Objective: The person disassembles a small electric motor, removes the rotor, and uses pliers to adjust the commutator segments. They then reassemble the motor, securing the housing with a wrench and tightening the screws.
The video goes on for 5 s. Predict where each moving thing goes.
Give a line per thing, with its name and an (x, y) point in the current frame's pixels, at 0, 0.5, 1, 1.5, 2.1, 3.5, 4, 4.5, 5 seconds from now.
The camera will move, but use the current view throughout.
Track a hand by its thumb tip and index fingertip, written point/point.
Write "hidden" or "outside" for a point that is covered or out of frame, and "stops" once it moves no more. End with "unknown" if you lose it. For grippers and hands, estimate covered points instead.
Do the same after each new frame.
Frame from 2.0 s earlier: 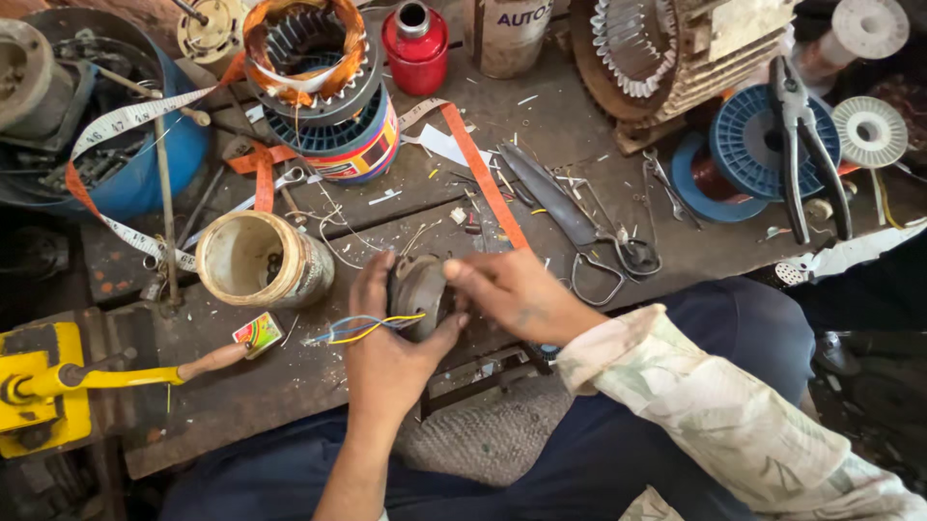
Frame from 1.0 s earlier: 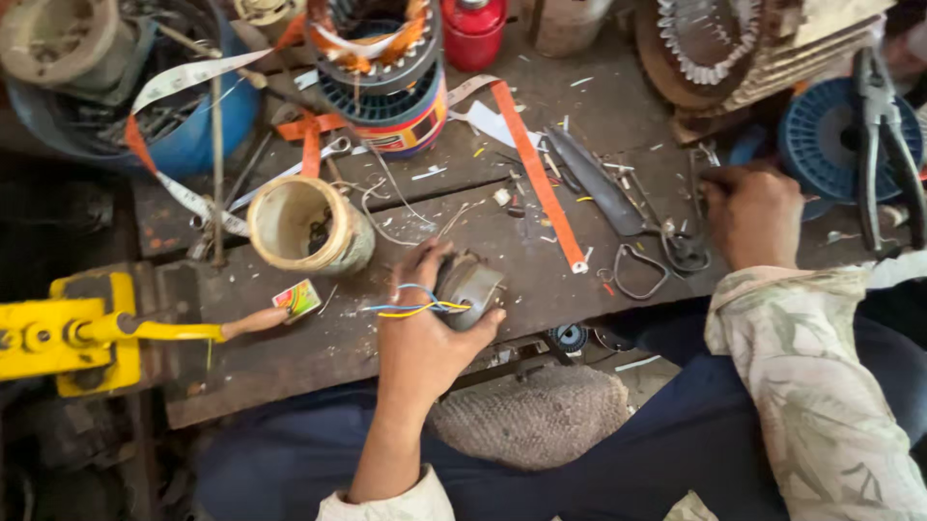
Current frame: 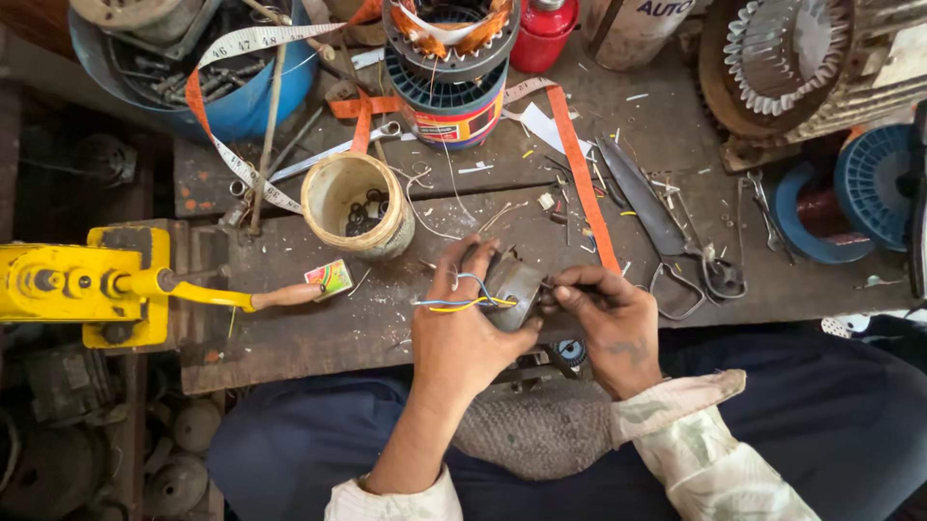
left hand: (533, 325)/(491, 241) (534, 300)/(490, 233) (520, 289)/(487, 237) stops
right hand: (564, 292)/(561, 282) (553, 291)/(557, 279) (654, 281)/(656, 259) (751, 222)/(752, 210) (568, 303)/(571, 283) (559, 302)/(563, 291) (567, 300)/(568, 292) (562, 301)/(563, 287) (548, 280)/(549, 300)

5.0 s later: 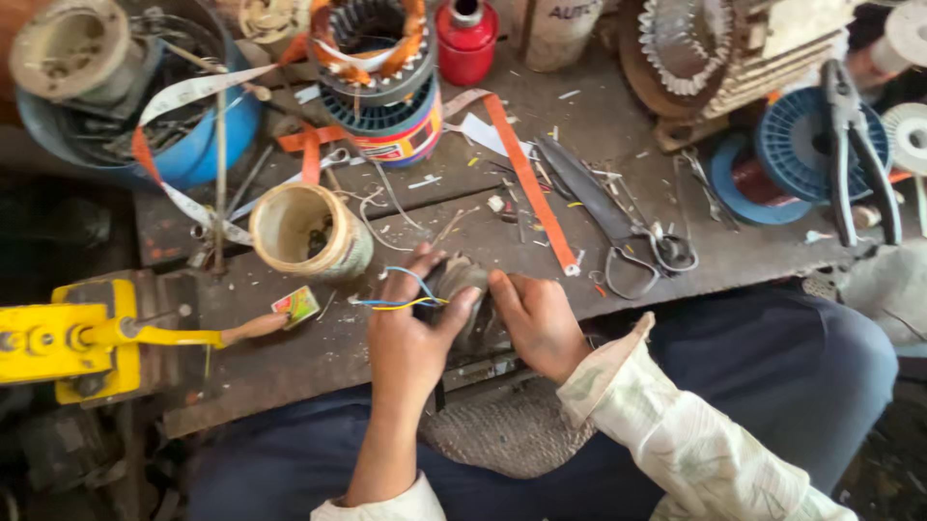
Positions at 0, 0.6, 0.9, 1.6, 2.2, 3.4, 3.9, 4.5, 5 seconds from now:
small steel wrench: (705, 188) (705, 188) (705, 188) (705, 188) (693, 190) (488, 274) (468, 298) (528, 285) (486, 300)
left hand: (471, 295)/(435, 256) (471, 293)/(430, 252) (502, 316)/(421, 244) (484, 301)/(424, 244) (480, 304)/(443, 243) (485, 326)/(456, 240) (489, 323)/(459, 238) (492, 315)/(455, 238) (501, 307)/(444, 240)
right hand: (498, 283)/(504, 301) (609, 253)/(603, 244) (723, 231)/(727, 226) (642, 209)/(647, 203) (692, 220)/(708, 214) (587, 263)/(541, 233) (545, 297)/(534, 273) (565, 290)/(553, 276) (538, 321)/(533, 304)

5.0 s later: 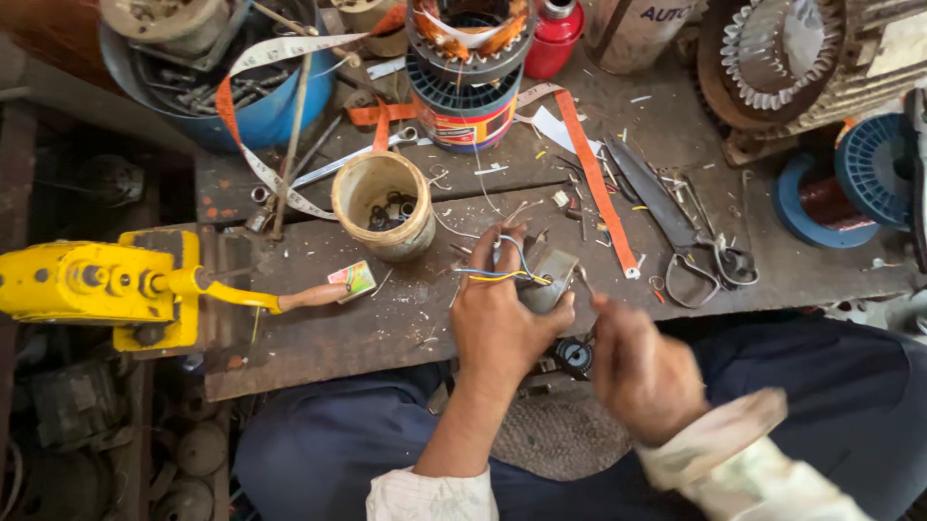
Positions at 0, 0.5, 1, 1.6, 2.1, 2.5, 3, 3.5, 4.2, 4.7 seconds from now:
small metal electric motor with colored wires: (546, 276) (546, 273) (543, 277) (546, 265) (548, 267) (547, 270) (550, 272) (552, 274) (528, 279) (524, 277)
small steel wrench: (588, 287) (604, 273) (590, 269) (576, 265) (598, 240) (590, 258) (584, 280) (591, 280) (645, 266) (546, 224)
left hand: (567, 299)/(518, 224) (571, 292)/(523, 227) (568, 299)/(535, 235) (576, 293)/(524, 225) (575, 288)/(533, 226) (595, 290)/(520, 229) (594, 297)/(524, 233) (584, 296)/(516, 236) (473, 310)/(476, 296) (504, 319)/(497, 319)
right hand: (605, 318)/(606, 300) (626, 277)/(629, 286) (612, 291)/(595, 245) (591, 291)/(575, 271) (608, 168)/(593, 169) (594, 281)/(598, 253) (583, 324)/(593, 297) (595, 303)/(602, 290) (656, 289)/(641, 269) (563, 248)/(557, 241)

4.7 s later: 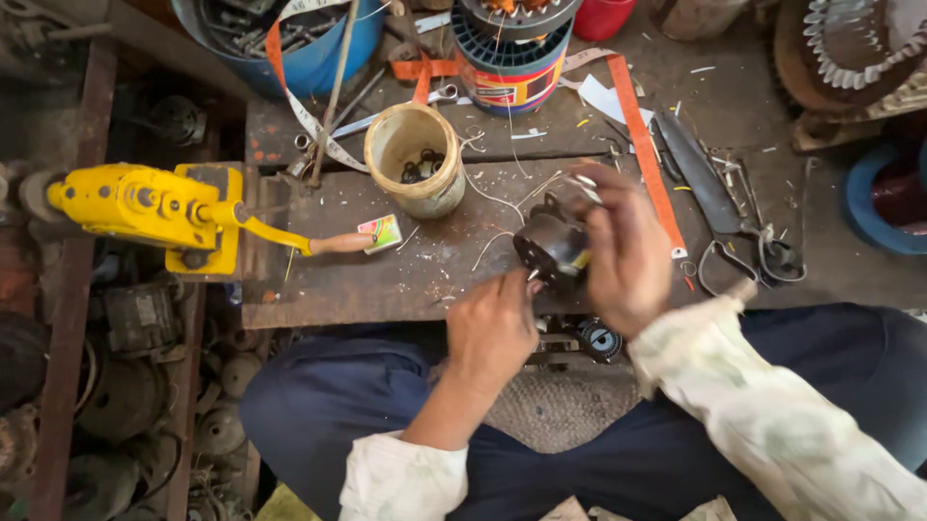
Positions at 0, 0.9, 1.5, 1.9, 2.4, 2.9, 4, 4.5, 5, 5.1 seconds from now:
small metal electric motor with colored wires: (556, 245) (542, 249) (547, 238) (556, 249) (554, 249) (529, 221) (547, 225) (548, 243) (550, 223) (550, 229)
small steel wrench: (587, 190) (586, 185) (600, 167) (668, 161) (619, 271) (602, 250) (622, 242) (619, 251) (615, 262) (610, 279)
left hand: (531, 286)/(523, 285) (514, 270)/(522, 299) (510, 296)/(512, 284) (506, 294)/(497, 290) (573, 301)/(519, 194) (559, 265)/(515, 200) (571, 273)/(519, 187) (572, 286)/(519, 194) (569, 262)/(519, 194) (572, 271)/(519, 193)
right hand: (602, 217)/(597, 210) (584, 206)/(575, 203) (597, 189)/(584, 188) (648, 203)/(624, 199) (630, 311)/(625, 269) (622, 295)/(616, 247) (634, 211)/(635, 218) (575, 224)/(578, 215) (639, 289)/(638, 270) (621, 307)/(624, 266)

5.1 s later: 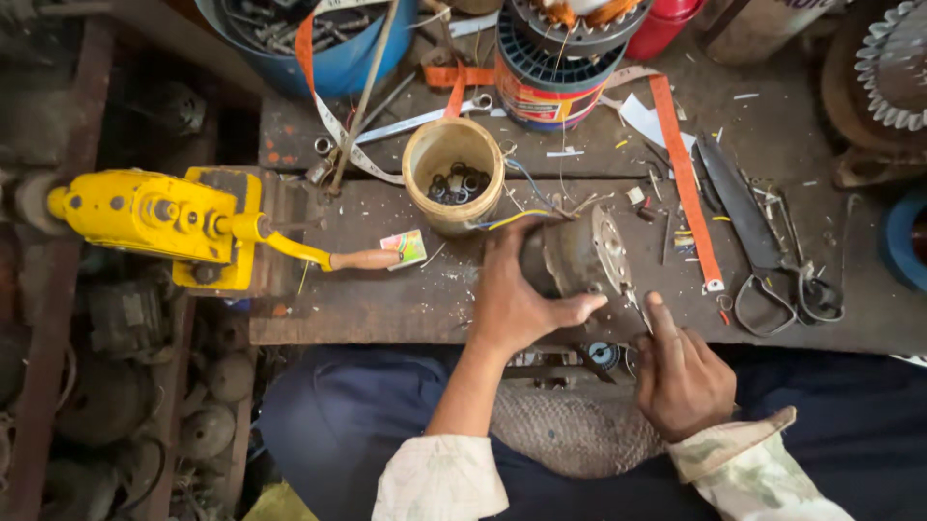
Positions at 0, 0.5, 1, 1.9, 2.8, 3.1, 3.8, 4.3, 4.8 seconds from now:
small metal electric motor with colored wires: (577, 256) (579, 257) (571, 265) (582, 281) (569, 294) (585, 310) (633, 301) (551, 260) (555, 268)
small steel wrench: (640, 313) (634, 308) (648, 319) (669, 254) stops
left hand: (599, 301)/(545, 216) (598, 307)/(542, 212) (588, 313)/(533, 227) (569, 328)/(564, 252) (537, 341)/(579, 288) (567, 372)/(579, 276) (641, 385)/(581, 258) (494, 286)/(547, 250) (500, 304)/(550, 256)
right hand: (644, 336)/(651, 295) (636, 361)/(648, 320) (639, 358)/(657, 317) (634, 329)/(644, 306) (631, 344)/(618, 321) (627, 317)/(597, 317) (711, 295)/(680, 255) (606, 317)/(611, 294) (599, 323)/(614, 313)

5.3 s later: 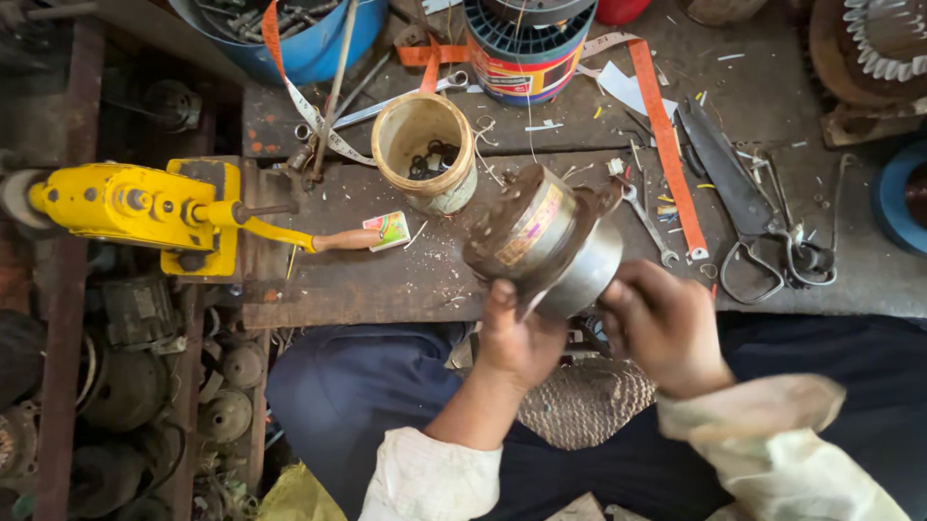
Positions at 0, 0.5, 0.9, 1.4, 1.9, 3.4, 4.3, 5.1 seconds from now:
small metal electric motor with colored wires: (545, 243) (679, 328) (592, 248) (539, 234) (551, 237) (539, 229) (544, 235) (543, 260)
left hand: (500, 288)/(555, 239) (641, 357)/(591, 250) (590, 322)/(542, 199) (466, 249)/(553, 211) (485, 259)/(548, 218) (473, 250)/(535, 207) (484, 261)/(541, 224) (473, 290)/(528, 237)
right hand: (609, 290)/(597, 300) (714, 302)/(682, 225) (761, 255)/(708, 195) (602, 280)/(597, 274) (612, 294)/(613, 280) (617, 285)/(613, 273) (611, 283)/(606, 274) (604, 300)/(583, 315)

